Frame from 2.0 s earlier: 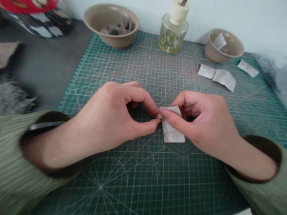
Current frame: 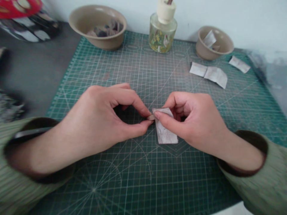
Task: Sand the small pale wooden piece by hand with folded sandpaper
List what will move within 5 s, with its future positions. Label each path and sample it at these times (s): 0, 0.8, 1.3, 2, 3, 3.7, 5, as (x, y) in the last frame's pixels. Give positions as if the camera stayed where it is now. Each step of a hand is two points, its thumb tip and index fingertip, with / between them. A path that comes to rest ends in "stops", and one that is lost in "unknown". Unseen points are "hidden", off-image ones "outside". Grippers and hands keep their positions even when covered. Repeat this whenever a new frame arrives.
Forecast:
folded grey sandpaper: (165, 126) (167, 124) (181, 116) (169, 122) (167, 128) (166, 126) (167, 129)
left hand: (151, 118)/(148, 119) (153, 116)/(148, 119) (154, 115)/(152, 117) (152, 121)/(151, 126) (150, 122)/(150, 126) stops
right hand: (146, 117)/(166, 122) (148, 117)/(167, 122) (153, 108)/(183, 109) (148, 121)/(164, 116) (155, 117)/(163, 122) (155, 116)/(163, 122) (155, 119)/(164, 124)

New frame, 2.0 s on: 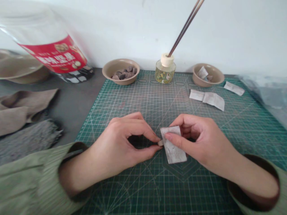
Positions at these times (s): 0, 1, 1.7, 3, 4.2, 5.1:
folded grey sandpaper: (174, 145) (172, 150) (171, 149) (173, 152) (172, 154) (173, 139)
right hand: (155, 145)/(169, 139) (161, 139)/(168, 144) (161, 139)/(169, 145) (161, 142)/(170, 147) (163, 144)/(173, 148) (173, 124)/(170, 118)

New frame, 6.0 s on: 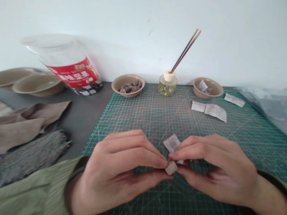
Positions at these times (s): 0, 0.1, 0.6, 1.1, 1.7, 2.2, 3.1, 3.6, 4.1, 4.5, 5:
small pale wooden piece: (171, 168) (171, 168) (170, 169) (170, 169) (170, 168) (165, 151) (164, 153) stops
folded grey sandpaper: (175, 148) (175, 148) (175, 148) (175, 148) (175, 148) (177, 151) (175, 158) (175, 158) (175, 160) stops
left hand: (173, 171)/(172, 173) (173, 171)/(173, 173) (174, 177)/(168, 177) (174, 177)/(168, 177) (173, 177)/(170, 175) (162, 149)/(165, 152) (162, 153)/(159, 158) (161, 155)/(161, 160) stops
right hand: (174, 162)/(172, 164) (173, 161)/(172, 163) (170, 164)/(168, 163) (170, 166)/(168, 163) (171, 165)/(171, 164) (170, 142)/(184, 139) (165, 152)/(173, 157) (167, 148)/(176, 156) (166, 152)/(175, 158) stops

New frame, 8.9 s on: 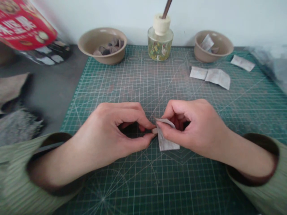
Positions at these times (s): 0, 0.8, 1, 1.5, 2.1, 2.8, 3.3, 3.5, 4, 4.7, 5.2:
small pale wooden piece: (155, 131) (157, 130) (155, 131) (157, 131) (155, 129) (157, 130) (157, 130) (158, 131) (148, 115) (152, 114) (157, 113)
folded grey sandpaper: (168, 135) (168, 135) (167, 138) (168, 139) (166, 133) (171, 129) (170, 135) (172, 138) (187, 104) (195, 105) (191, 104)
left hand: (153, 129)/(152, 135) (152, 130)/(150, 137) (151, 129)/(150, 136) (152, 129)/(151, 137) (152, 130)/(150, 137) (155, 130)/(151, 137) (154, 132)/(151, 138) (155, 132)/(153, 136) (144, 118)/(154, 118) (149, 122)/(149, 133) (170, 124)/(150, 116)
right hand: (161, 125)/(170, 132) (163, 123)/(169, 131) (161, 123)/(167, 131) (162, 123)/(167, 132) (163, 122)/(168, 130) (161, 120)/(170, 128) (160, 123)/(167, 130) (164, 129)/(171, 137) (186, 95)/(180, 85) (201, 103)/(186, 97) (183, 110)/(156, 102)

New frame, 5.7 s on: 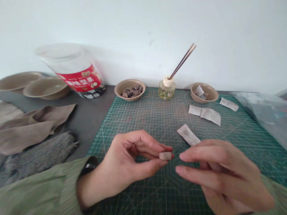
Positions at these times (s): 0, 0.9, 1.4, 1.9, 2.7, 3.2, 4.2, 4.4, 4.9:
small pale wooden piece: (165, 156) (167, 165) (167, 157) (169, 154) (167, 159) (168, 162) stops
left hand: (169, 165)/(159, 157) (168, 171)/(164, 164) (170, 172)/(166, 158) (171, 173)/(168, 156) (170, 165)/(170, 160) (168, 167)/(171, 161) (170, 166)/(169, 165) stops
right hand: (194, 162)/(177, 176) (176, 175)/(173, 173) (172, 160)/(170, 157) (174, 155)/(169, 152) (172, 158)/(170, 165) (178, 171)/(177, 174) (173, 171)/(171, 176) (183, 179)/(174, 178) (177, 173)/(171, 173)

